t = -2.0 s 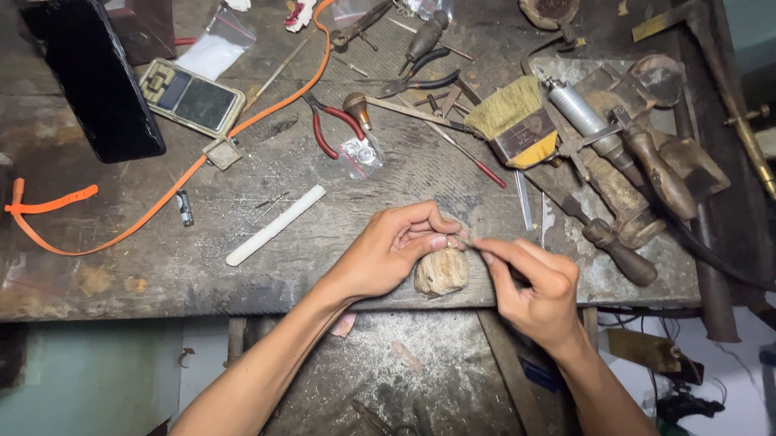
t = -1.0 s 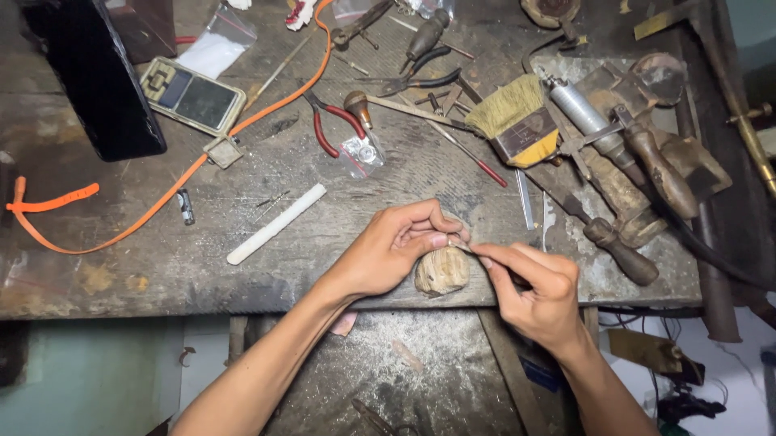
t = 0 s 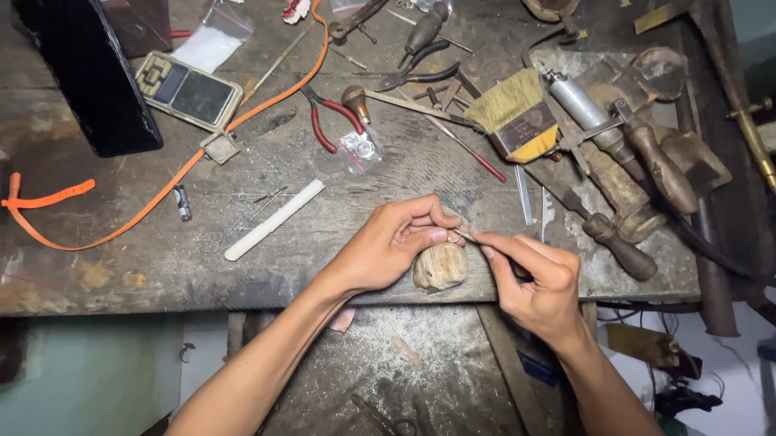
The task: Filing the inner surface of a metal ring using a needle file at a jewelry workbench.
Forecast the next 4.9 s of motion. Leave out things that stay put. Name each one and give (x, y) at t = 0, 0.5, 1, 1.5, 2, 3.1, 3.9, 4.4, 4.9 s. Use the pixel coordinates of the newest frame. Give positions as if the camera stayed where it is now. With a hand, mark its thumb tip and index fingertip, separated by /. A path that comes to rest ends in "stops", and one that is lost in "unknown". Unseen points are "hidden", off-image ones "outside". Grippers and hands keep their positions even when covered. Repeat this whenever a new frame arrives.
left hand: (445, 234)/(449, 230) (445, 234)/(449, 230) (446, 235)/(448, 232) (445, 236)/(448, 230) (444, 229)/(461, 218) (450, 231)/(467, 219) stops

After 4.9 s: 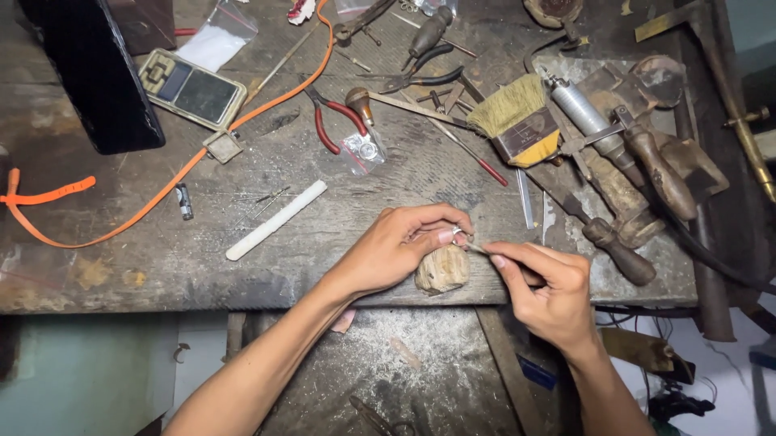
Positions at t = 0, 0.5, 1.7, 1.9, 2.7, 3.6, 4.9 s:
left hand: (451, 230)/(473, 222) (451, 232)/(473, 224) (452, 231)/(474, 226) (452, 233)/(472, 225) (450, 235)/(455, 231) (454, 239)/(447, 236) (453, 239)/(448, 235)

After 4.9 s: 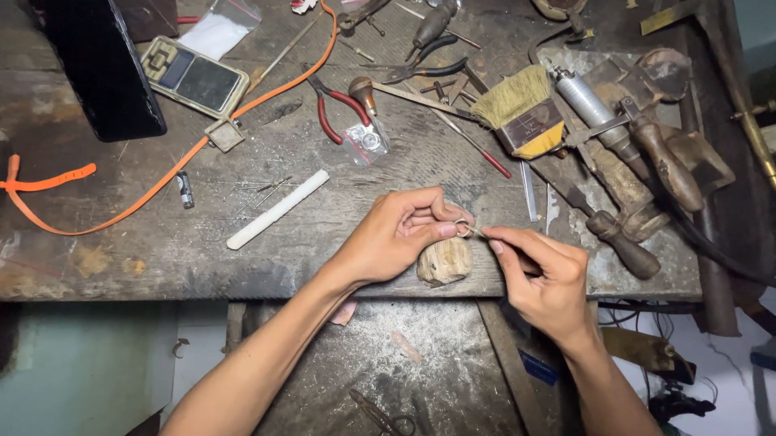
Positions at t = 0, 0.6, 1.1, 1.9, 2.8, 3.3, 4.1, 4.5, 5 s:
silver metal ring: (462, 229) (458, 222) (452, 213) (453, 214) (450, 222) (443, 217) (458, 211) (467, 212) (467, 212)
thin metal needle file: (483, 235) (503, 223) (490, 228) (489, 229) (489, 234) (490, 234) (496, 231) (498, 231) (485, 231)
left hand: (455, 229)/(450, 225) (452, 221)/(460, 208) (453, 225)/(462, 192) (453, 229)/(457, 192) (449, 224)/(452, 207) (452, 228)/(452, 187) (464, 226)/(467, 190) stops
right hand: (495, 239)/(481, 240) (517, 229)/(501, 224) (505, 232)/(490, 225) (503, 232)/(488, 225) (502, 236)/(493, 222) (502, 235)/(493, 223) (507, 230)/(492, 225) (518, 243)/(502, 240) (511, 248)/(494, 249)

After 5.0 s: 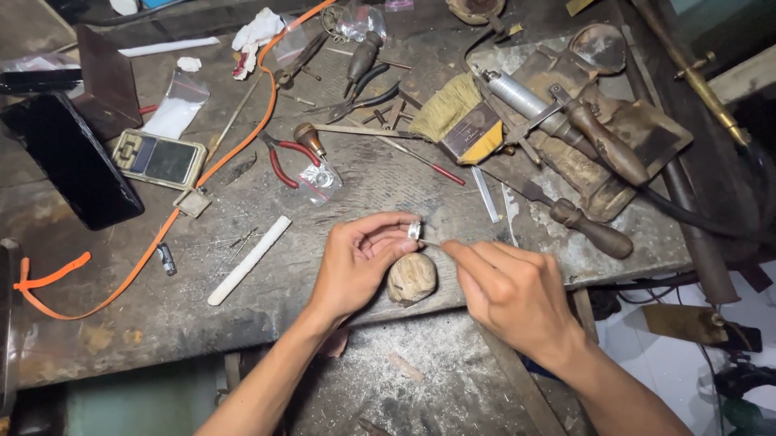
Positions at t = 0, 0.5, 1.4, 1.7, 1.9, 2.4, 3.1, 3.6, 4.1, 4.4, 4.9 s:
right hand: (463, 257)/(448, 260) (455, 261)/(438, 261) (456, 252)/(443, 252) (455, 257)/(437, 258) (456, 255)/(439, 255) (455, 257)/(436, 256) (458, 258)/(441, 260) (457, 252)/(439, 252) (455, 257)/(439, 254) stops

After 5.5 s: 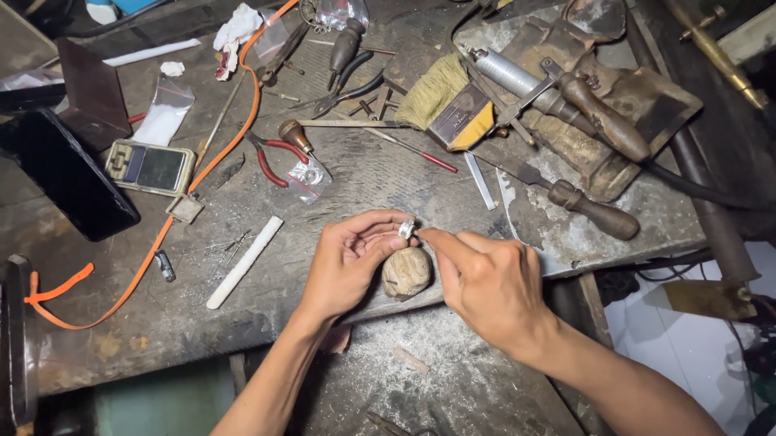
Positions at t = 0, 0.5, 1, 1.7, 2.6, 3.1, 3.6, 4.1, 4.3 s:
right hand: (440, 246)/(424, 246) (434, 251)/(420, 250) (437, 257)/(419, 238) (439, 245)/(427, 244) (441, 259)/(425, 238) (441, 254)/(422, 234) (441, 252)/(425, 229) (441, 251)/(423, 232) (438, 254)/(420, 237)

